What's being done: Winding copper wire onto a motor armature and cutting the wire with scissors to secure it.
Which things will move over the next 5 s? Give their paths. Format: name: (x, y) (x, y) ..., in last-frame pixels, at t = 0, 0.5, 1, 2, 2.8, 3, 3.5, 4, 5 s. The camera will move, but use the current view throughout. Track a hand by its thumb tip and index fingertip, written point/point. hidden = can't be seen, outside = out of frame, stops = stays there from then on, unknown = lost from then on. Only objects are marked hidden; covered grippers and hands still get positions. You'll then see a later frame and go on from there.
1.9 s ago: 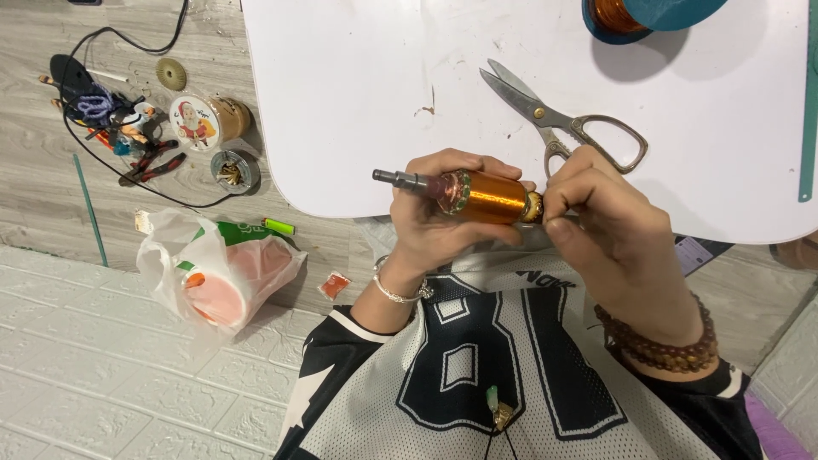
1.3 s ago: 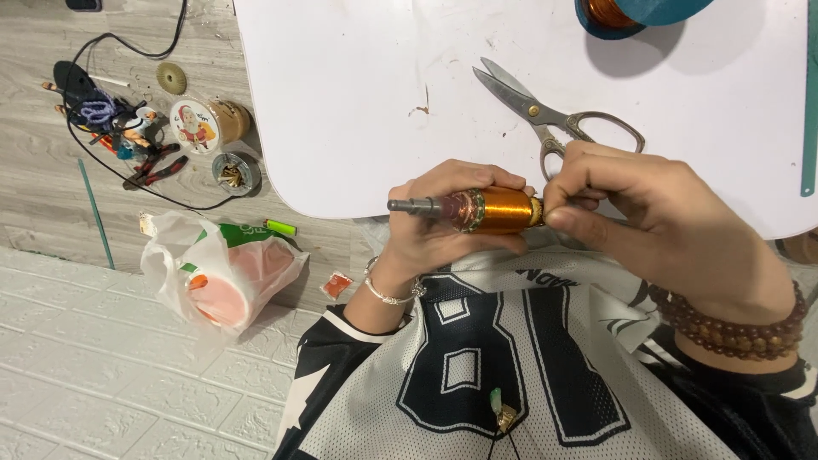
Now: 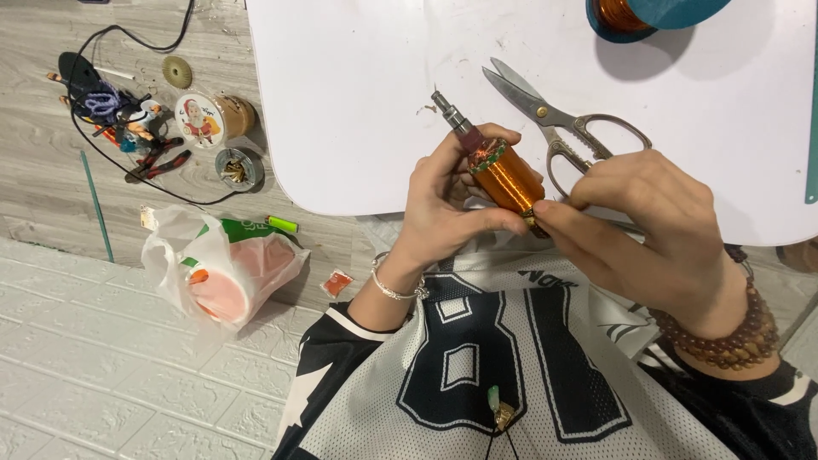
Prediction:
copper-wound motor armature: (504, 176) (505, 176) (505, 182) (518, 197) (519, 194) (517, 183) (511, 151) (538, 151) (558, 214)
left hand: (525, 232)/(513, 139) (525, 227)/(509, 137) (525, 234)/(513, 142) (538, 257)/(530, 154) (538, 251)/(536, 153) (533, 234)/(529, 144) (519, 173)/(510, 123) (540, 165)/(545, 125) (539, 231)/(536, 161)
right hand: (539, 218)/(550, 207) (537, 225)/(546, 211) (557, 207)/(578, 222) (577, 239)/(562, 230) (577, 224)/(562, 224) (572, 217)/(558, 210) (547, 207)/(574, 162) (547, 175)/(582, 132) (555, 227)/(587, 182)

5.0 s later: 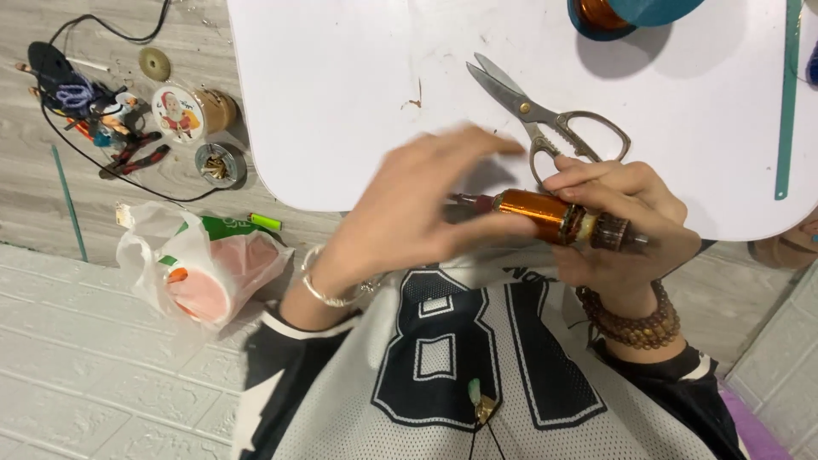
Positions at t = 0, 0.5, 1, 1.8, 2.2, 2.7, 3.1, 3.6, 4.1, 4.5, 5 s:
copper-wound motor armature: (543, 216) (552, 223) (548, 224) (556, 222) (463, 222) (462, 211) (507, 209) (511, 209) stops
left hand: (525, 232)/(522, 164) (562, 251)/(556, 202) (562, 241)/(538, 192) (578, 230)/(561, 189) (482, 232)/(482, 203) (483, 225)/(486, 194) (523, 219)/(528, 188) (522, 201)/(533, 202) (523, 199)/(533, 197) (495, 195)/(534, 198) (501, 199)/(536, 194)
right hand: (541, 228)/(571, 185) (558, 260)/(581, 197) (563, 245)/(570, 191) (574, 228)/(576, 205) (484, 226)/(487, 212) (498, 231)/(501, 201) (528, 215)/(534, 212) (552, 211)/(556, 214) (559, 215)/(569, 206) (555, 207)/(568, 198) (563, 209)/(559, 218)

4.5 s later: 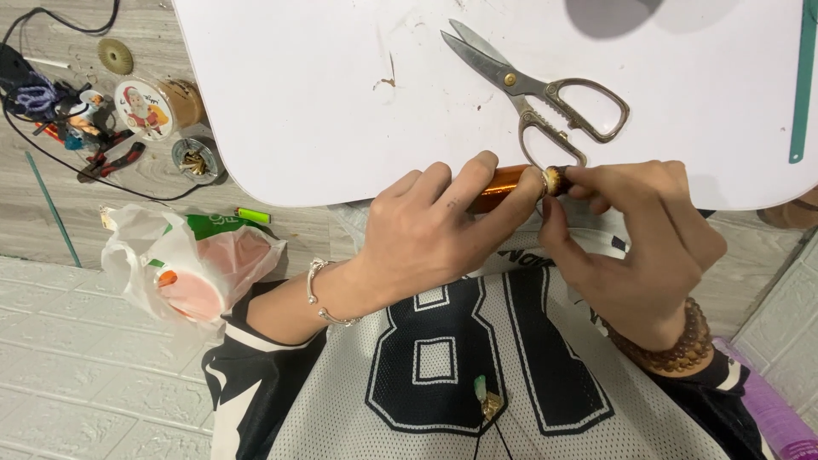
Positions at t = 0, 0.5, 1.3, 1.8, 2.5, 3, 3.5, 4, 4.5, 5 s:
left hand: (487, 176)/(532, 176) (494, 180)/(534, 171) (522, 180)/(534, 169) (533, 193)/(536, 172) stops
right hand: (556, 183)/(570, 174) (565, 186)/(561, 196) (561, 183)/(563, 192) (590, 188)/(595, 180) (555, 195)/(559, 188) (547, 192)/(557, 193) (553, 183)/(563, 188) (563, 189)/(569, 181) (562, 189)/(562, 203) (577, 189)/(581, 186)

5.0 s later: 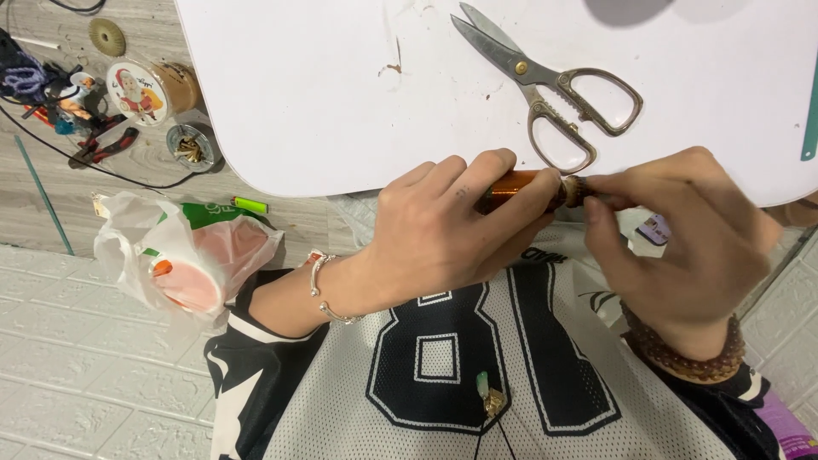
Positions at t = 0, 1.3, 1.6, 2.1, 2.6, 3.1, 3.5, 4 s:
copper-wound motor armature: (520, 190) (521, 195) (522, 198) (521, 200) (517, 200) (518, 199) (531, 204) (527, 199)
left hand: (547, 190)/(550, 175) (552, 211)/(552, 180) (550, 215)/(553, 182) (549, 220)/(553, 184) (547, 219)/(551, 184) (544, 221)/(548, 182) (547, 225)/(552, 192) (551, 218)/(555, 185)
right hand: (592, 183)/(597, 180) (578, 197)/(576, 185) (566, 204)/(571, 194) (572, 208)/(574, 200) (567, 210)/(568, 205) (571, 206)/(577, 188) (555, 224)/(566, 181) (575, 204)/(583, 186)

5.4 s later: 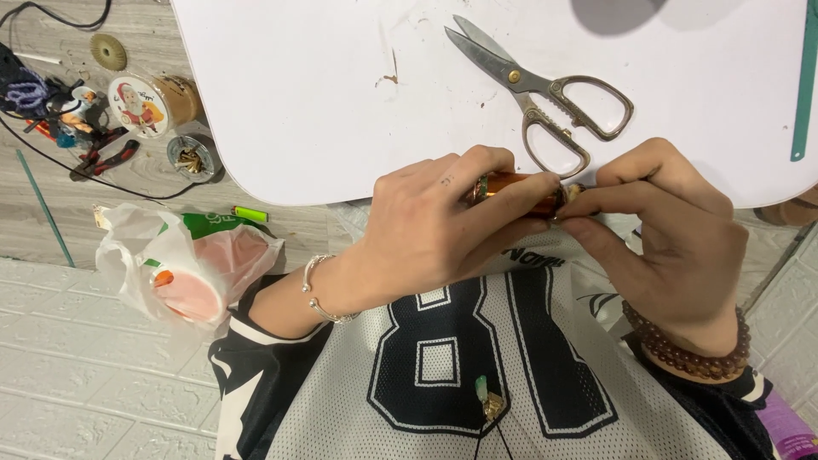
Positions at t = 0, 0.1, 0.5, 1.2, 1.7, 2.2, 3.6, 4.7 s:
copper-wound motor armature: (521, 194) (521, 193) (523, 192) (523, 190) (522, 189) (524, 179) (536, 178) (539, 188)
left hand: (547, 211)/(549, 180) (550, 208)/(549, 179) (551, 196)/(552, 176) (521, 188)/(553, 176) (514, 177)/(554, 176) (546, 188)/(548, 160) (560, 196)/(554, 155) (554, 210)/(554, 157)
right hand: (562, 210)/(568, 202) (567, 207)/(573, 200) (572, 207)/(576, 200) (574, 207)/(577, 204) (571, 199)/(574, 191) (586, 213)/(607, 211) (582, 189)/(589, 179) (575, 217)/(581, 211)

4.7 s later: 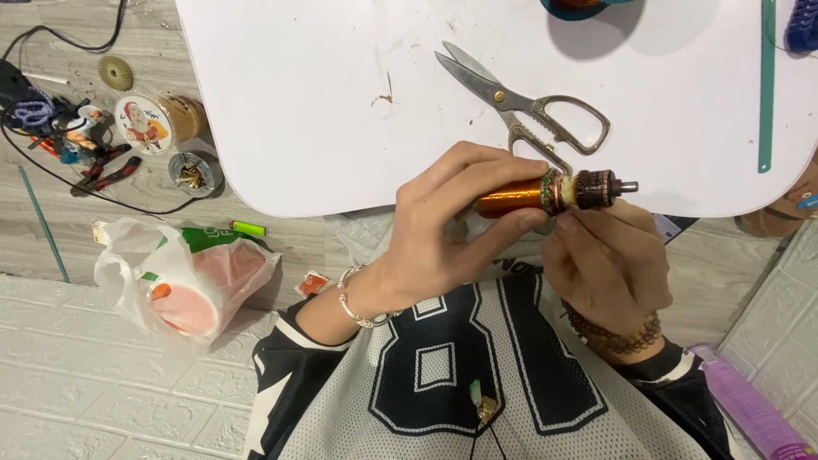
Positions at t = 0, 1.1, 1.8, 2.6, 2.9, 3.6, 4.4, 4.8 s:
copper-wound motor armature: (524, 195) (523, 196) (521, 191) (523, 183) (521, 183) (510, 186) (514, 195) (517, 195)
left hand: (539, 216)/(537, 167) (540, 218)/(537, 168) (536, 208)/(533, 166) (535, 201)/(533, 163) (535, 200)/(532, 162) (516, 203)/(520, 157) (499, 184)/(515, 156) (500, 194)/(515, 162)
right hand: (560, 224)/(564, 218) (570, 216)/(571, 211) (569, 215)/(570, 200) (571, 207)/(568, 194) (565, 207)/(563, 195) (546, 211)/(531, 205) (545, 219)/(555, 201) (545, 218)/(554, 210)

